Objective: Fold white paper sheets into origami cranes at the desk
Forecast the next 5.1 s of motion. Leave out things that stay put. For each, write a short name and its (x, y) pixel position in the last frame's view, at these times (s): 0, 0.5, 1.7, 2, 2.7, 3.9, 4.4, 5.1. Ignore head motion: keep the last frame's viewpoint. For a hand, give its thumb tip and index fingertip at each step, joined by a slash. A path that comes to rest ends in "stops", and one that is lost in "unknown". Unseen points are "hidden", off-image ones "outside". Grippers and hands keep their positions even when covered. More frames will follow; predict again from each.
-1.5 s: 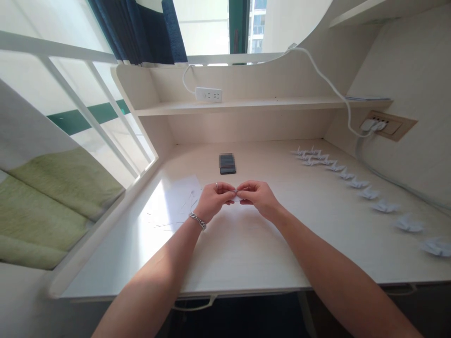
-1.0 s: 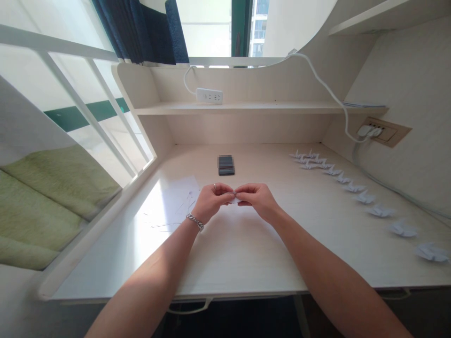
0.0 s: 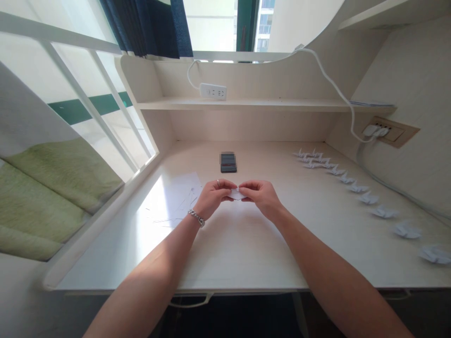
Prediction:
right hand: (238, 189)/(238, 188) (237, 189)/(240, 188) (239, 190)/(242, 188) (240, 189)/(241, 186) (241, 190)/(240, 187) (245, 196)/(241, 188) (235, 189)/(230, 189) (238, 191)/(236, 190)

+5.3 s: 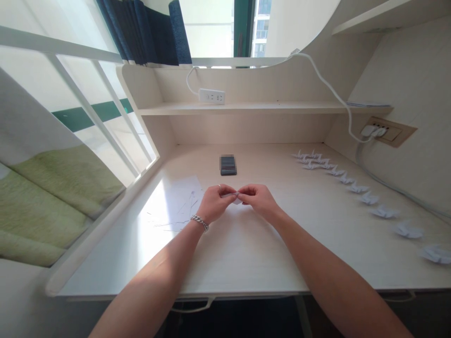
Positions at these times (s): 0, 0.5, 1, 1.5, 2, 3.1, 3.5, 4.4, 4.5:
right hand: (237, 195)/(236, 195) (239, 199)/(238, 195) (237, 194)/(237, 194) (238, 193)/(238, 191) (237, 194)/(239, 191) (239, 196)/(238, 200) (240, 198)/(238, 201) (240, 200)/(238, 203) (239, 202)/(239, 207)

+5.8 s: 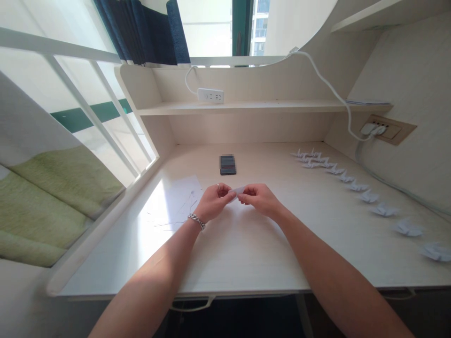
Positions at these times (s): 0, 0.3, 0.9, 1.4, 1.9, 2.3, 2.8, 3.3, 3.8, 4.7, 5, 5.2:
right hand: (238, 196)/(240, 200) (237, 195)/(237, 192) (238, 192)/(236, 187) (237, 195)/(236, 195) (238, 195)/(238, 192) stops

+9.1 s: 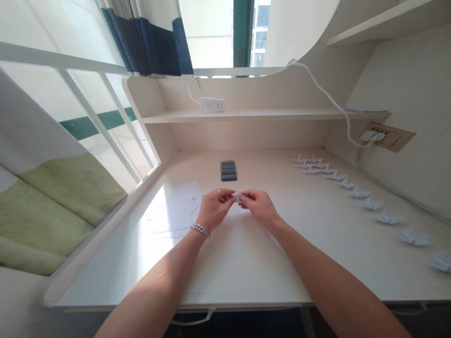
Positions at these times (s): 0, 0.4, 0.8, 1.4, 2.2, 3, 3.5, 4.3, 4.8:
partly folded white origami paper: (237, 198) (236, 201) (238, 204) (238, 205) (238, 203) (238, 203) (239, 206) (237, 203) (238, 210)
left hand: (236, 197)/(237, 194) (238, 199)/(237, 199) (237, 204)/(237, 202) (236, 203)/(236, 201) (236, 200)/(236, 197) (236, 197)/(235, 195) (237, 200)/(236, 197) (236, 199)/(235, 196) (231, 206)/(234, 210)
right hand: (238, 196)/(236, 197) (236, 200)/(235, 200) (237, 203)/(238, 202) (239, 203)/(239, 200) (240, 200)/(237, 200) (238, 201)/(238, 197) (239, 203)/(238, 208) (240, 201)/(239, 205) (244, 205)/(243, 211)

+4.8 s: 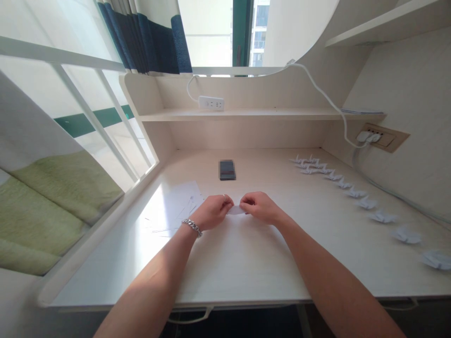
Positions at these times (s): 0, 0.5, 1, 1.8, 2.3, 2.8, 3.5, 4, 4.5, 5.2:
partly folded white origami paper: (236, 209) (238, 206) (232, 194) (235, 194) stops
left hand: (230, 206)/(233, 210) (234, 203)/(235, 208) (239, 199)/(238, 202) (235, 197)/(234, 197) (237, 198)/(237, 199) (235, 195)/(231, 192) (236, 196)/(233, 195) stops
right hand: (243, 205)/(242, 210) (242, 203)/(241, 209) (239, 193)/(238, 196) (238, 195)/(238, 195) stops

